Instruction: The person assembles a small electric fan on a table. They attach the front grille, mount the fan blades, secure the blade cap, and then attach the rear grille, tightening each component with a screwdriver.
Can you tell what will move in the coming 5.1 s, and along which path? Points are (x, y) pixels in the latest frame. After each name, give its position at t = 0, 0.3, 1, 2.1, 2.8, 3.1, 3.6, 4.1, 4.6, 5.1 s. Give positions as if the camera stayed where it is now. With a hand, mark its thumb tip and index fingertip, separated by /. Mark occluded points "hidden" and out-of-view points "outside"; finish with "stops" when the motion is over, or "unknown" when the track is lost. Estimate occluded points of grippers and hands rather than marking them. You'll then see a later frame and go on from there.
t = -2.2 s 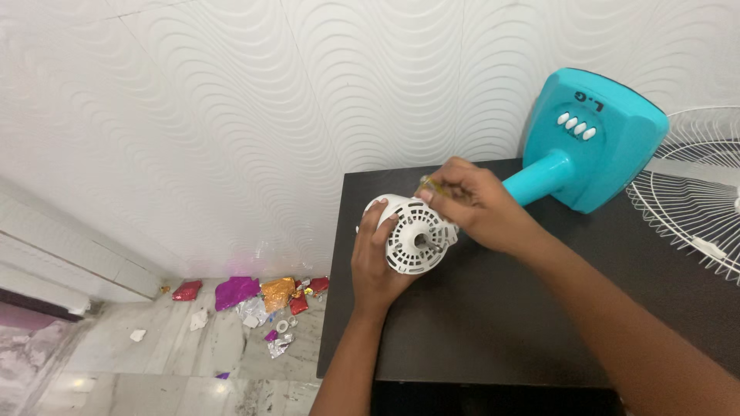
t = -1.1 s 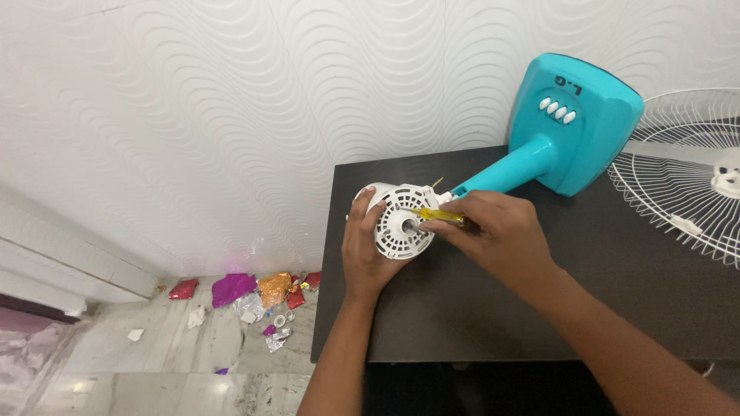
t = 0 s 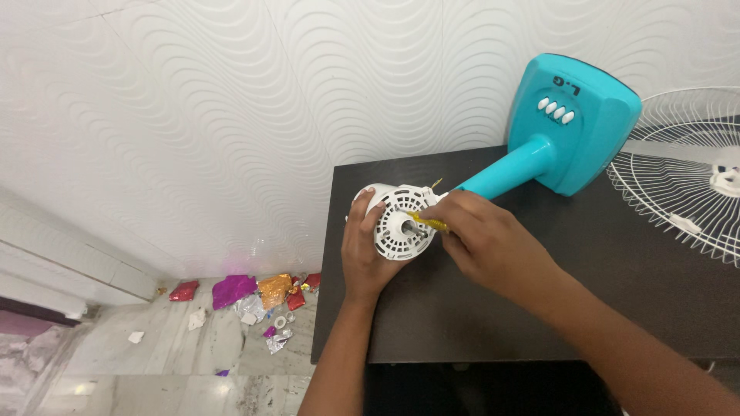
yellow screwdriver: (425, 221) (410, 291) (422, 308) (432, 216) (431, 219) stops
right hand: (441, 237)/(430, 214) (449, 235)/(432, 210) (439, 315)/(421, 291) (439, 228)/(434, 212) (437, 232)/(435, 215) (438, 234)/(436, 215) (437, 239)/(433, 216) (434, 235)/(433, 219) (433, 233)/(438, 220) (431, 226)/(452, 230)

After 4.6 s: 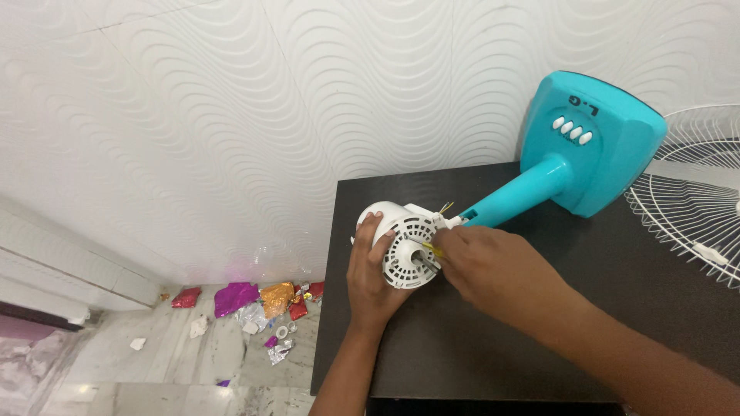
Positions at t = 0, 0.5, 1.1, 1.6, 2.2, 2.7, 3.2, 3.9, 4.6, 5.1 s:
right hand: (440, 262)/(445, 248) (438, 254)/(461, 258) (441, 260)/(457, 249) (441, 263)/(466, 256) (442, 257)/(459, 243) (431, 263)/(462, 259) (435, 255)/(464, 255) (436, 261)/(446, 243) (450, 261)/(452, 242) (429, 260)/(461, 260)

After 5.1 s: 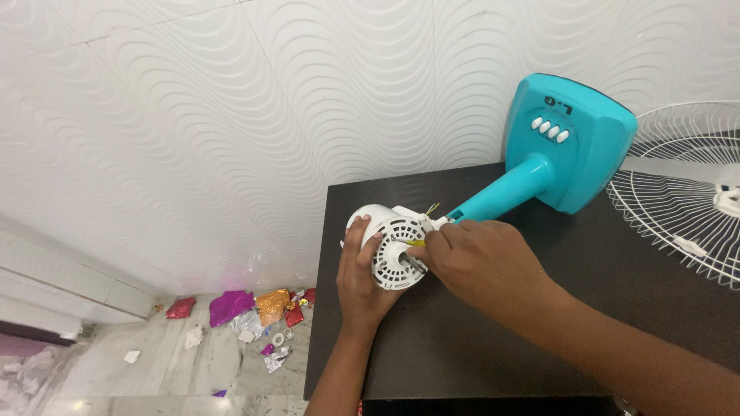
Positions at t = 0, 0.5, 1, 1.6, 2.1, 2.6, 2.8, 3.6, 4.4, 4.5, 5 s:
teal fan stand with white motor: (503, 192) (504, 193) (505, 192) (500, 195) (496, 196) (496, 196) (494, 195) (487, 199) stops
yellow screwdriver: (416, 244) (416, 245) (415, 247) (513, 215) (504, 231) (500, 230) (498, 229) (491, 227) stops
left hand: (421, 267)/(378, 235) (420, 266)/(379, 236) (422, 266)/(381, 235) (424, 267)/(381, 236) (421, 266)/(376, 233) (417, 264)/(367, 228) (419, 267)/(352, 226) (405, 260)/(329, 219) stops
right hand: (416, 259)/(447, 258) (421, 263)/(444, 261) (427, 261)/(438, 251) (512, 207)/(514, 207) (507, 180)/(502, 202) (513, 193)/(490, 192) (510, 196)/(491, 188) (500, 195)/(490, 201) (491, 198)/(486, 205) stops

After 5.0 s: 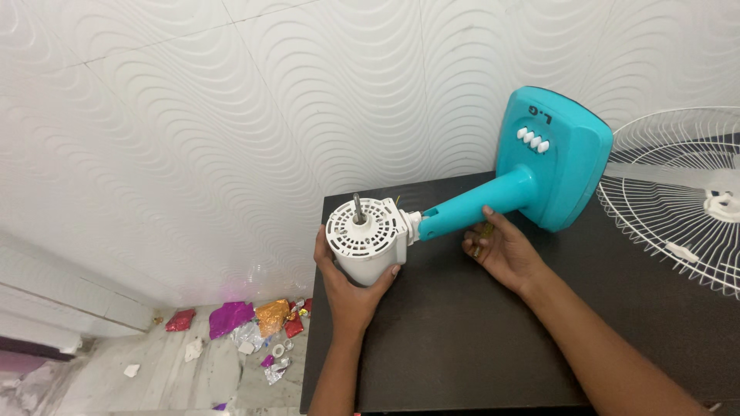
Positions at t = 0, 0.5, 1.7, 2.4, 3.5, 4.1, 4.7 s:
yellow screwdriver: (483, 233) (483, 235) (460, 257) (457, 257) (443, 247) (495, 260) (687, 281)
left hand: (397, 267)/(320, 227) (400, 265)/(354, 242) (446, 226)/(413, 216) (451, 224)/(419, 214) (450, 224)/(416, 217) (438, 225)/(422, 206) (394, 263)/(295, 233)
right hand: (484, 207)/(479, 213) (485, 209)/(483, 215) (450, 258)/(447, 241) (450, 260)/(450, 241) (449, 247)/(436, 256) (485, 263)/(488, 265) (654, 289)/(670, 277)

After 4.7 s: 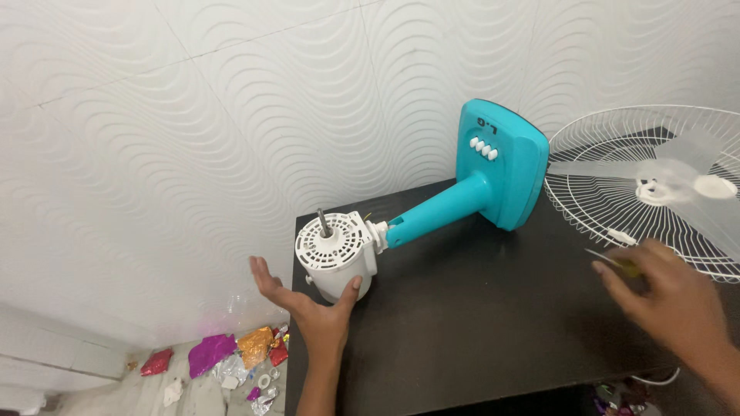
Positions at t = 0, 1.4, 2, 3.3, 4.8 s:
yellow screwdriver: (621, 265) (579, 238) hidden hidden hidden
translucent three-blade fan propeller: (667, 176) (667, 176) (667, 176) (667, 176) outside
small white plastic clip: (621, 237) (621, 237) (621, 237) (558, 278) (558, 268)
left hand: (360, 278)/(260, 259) (378, 276)/(304, 250) (412, 306)/(410, 288) (418, 310)/(418, 297) (480, 263)/(484, 244)
right hand: (596, 275)/(608, 262) (546, 239)/(573, 214) (675, 249)/(735, 207) (564, 294)/(559, 269) outside

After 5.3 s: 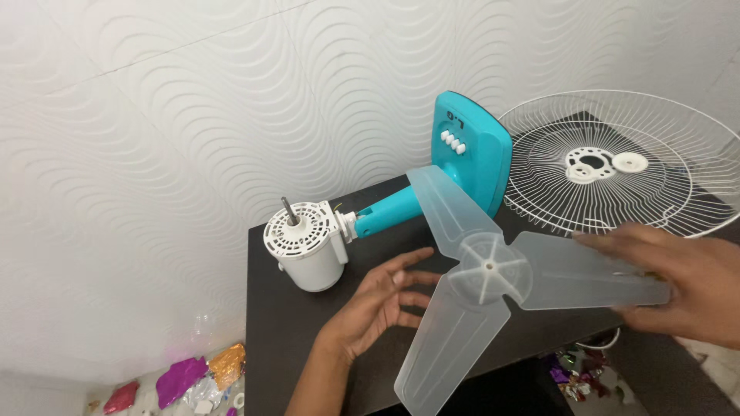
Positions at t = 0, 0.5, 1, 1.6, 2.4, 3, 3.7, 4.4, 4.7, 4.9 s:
yellow screwdriver: hidden (514, 267) (542, 226) (621, 176) (496, 263) (583, 196) (584, 179) (554, 292) (598, 253) (606, 247)
translucent three-blade fan propeller: (489, 268) (427, 282) (424, 265) (420, 258) stops
round white blade cap: (630, 162) (630, 162) (630, 162) (622, 168) (479, 243) (486, 233) stops
white plastic locking ring: (580, 173) (580, 173) (580, 173) (580, 173) (580, 173) (580, 173) (585, 169) (533, 265) stops
left hand: (404, 265)/(433, 252) (400, 318)/(386, 279) (419, 330)/(407, 275) (460, 295)/(453, 266) (427, 295)/(431, 273) (506, 267)/(507, 245) (528, 263)/(529, 243) (473, 266)/(472, 251) (474, 271)/(479, 250) (468, 270)/(473, 248)
right hand: (619, 311)/(576, 236) (518, 302)/(485, 244) (534, 238)/(542, 227) (607, 187)/(625, 170) (495, 265)/(490, 248) (575, 200)/(571, 190) (571, 185)/(582, 164) (535, 298)/(537, 272) (597, 264)/(613, 249) (614, 251)/(621, 242)

